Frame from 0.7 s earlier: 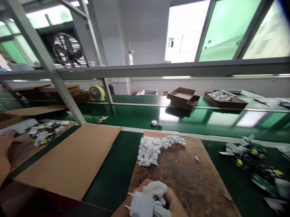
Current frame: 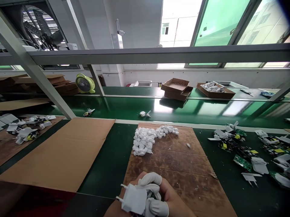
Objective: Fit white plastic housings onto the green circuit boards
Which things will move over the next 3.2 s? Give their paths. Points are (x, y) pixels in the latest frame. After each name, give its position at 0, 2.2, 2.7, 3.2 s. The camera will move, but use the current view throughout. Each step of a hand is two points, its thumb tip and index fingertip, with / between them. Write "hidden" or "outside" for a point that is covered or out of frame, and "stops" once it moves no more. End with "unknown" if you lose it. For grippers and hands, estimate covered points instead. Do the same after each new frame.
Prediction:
green circuit board with white plug: (138, 201) hidden hidden (203, 198)
right hand: (155, 210)/(143, 184) outside unknown

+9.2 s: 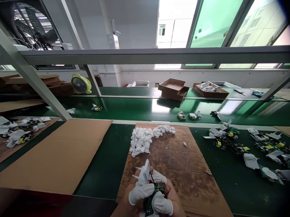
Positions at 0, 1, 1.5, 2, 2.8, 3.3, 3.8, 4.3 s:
green circuit board with white plug: (152, 190) (148, 180) (149, 179) (150, 180) (148, 186) (134, 190) (137, 194) (140, 199)
small white rounded piece: hidden (152, 184) (151, 182) (153, 183) (150, 191) (135, 193) hidden hidden
left hand: (134, 175)/(141, 172) (148, 181)/(147, 174) (149, 174)/(145, 165) (152, 175)/(150, 166) (143, 187)/(142, 181) (124, 181)/(138, 181) unknown
right hand: (157, 208)/(144, 171) (158, 174)/(149, 170) (146, 187)/(142, 163) (145, 200)/(144, 162) (153, 182)/(148, 173) (142, 162)/(137, 159) (146, 158)/(144, 159) (152, 174)/(146, 171)

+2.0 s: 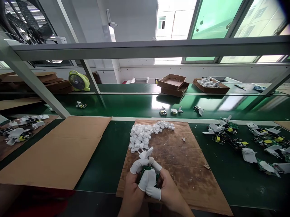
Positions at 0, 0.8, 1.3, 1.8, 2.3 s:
green circuit board with white plug: (148, 175) (146, 180) (133, 185) (135, 188) (138, 193)
small white rounded piece: (151, 178) (148, 185) (134, 187) hidden hidden
left hand: (150, 170)/(149, 162) (141, 182)/(141, 176) (123, 177)/(137, 176) unknown
right hand: (143, 194)/(142, 157) (152, 177)/(147, 168) (141, 157)/(136, 154) (145, 154)/(143, 154) (150, 169)/(145, 166)

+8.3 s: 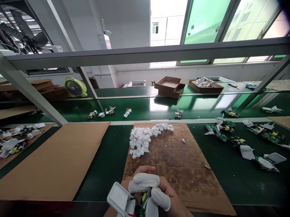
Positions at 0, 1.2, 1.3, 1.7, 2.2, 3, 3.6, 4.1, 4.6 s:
green circuit board with white plug: (138, 203) (140, 197) (129, 196) (119, 189) (130, 190) (151, 210) outside (167, 215) (173, 203)
left hand: (138, 186)/(145, 176) (136, 177)/(138, 171) (127, 189)/(131, 177) (110, 196)/(119, 175) (129, 195)/(126, 167) outside/(145, 168) outside/(171, 201) unknown
right hand: (153, 202)/(138, 181) (145, 194)/(138, 175) (143, 187)/(137, 175) (131, 157)/(129, 156) (142, 151)/(137, 148) outside/(156, 212) outside unknown

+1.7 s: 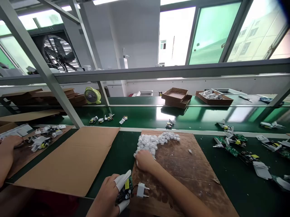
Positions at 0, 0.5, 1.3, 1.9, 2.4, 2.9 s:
green circuit board with white plug: (128, 189) (139, 189) (158, 203) (166, 214) (172, 205) (178, 197)
left hand: (120, 194)/(129, 176) (138, 194)/(136, 167) outside/(153, 170) outside/(177, 199) unknown
right hand: (139, 161)/(136, 161) (150, 156)/(145, 153) (171, 214)/(163, 201) outside unknown

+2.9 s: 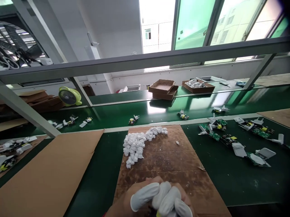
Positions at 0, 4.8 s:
green circuit board with white plug: (156, 214) (97, 122)

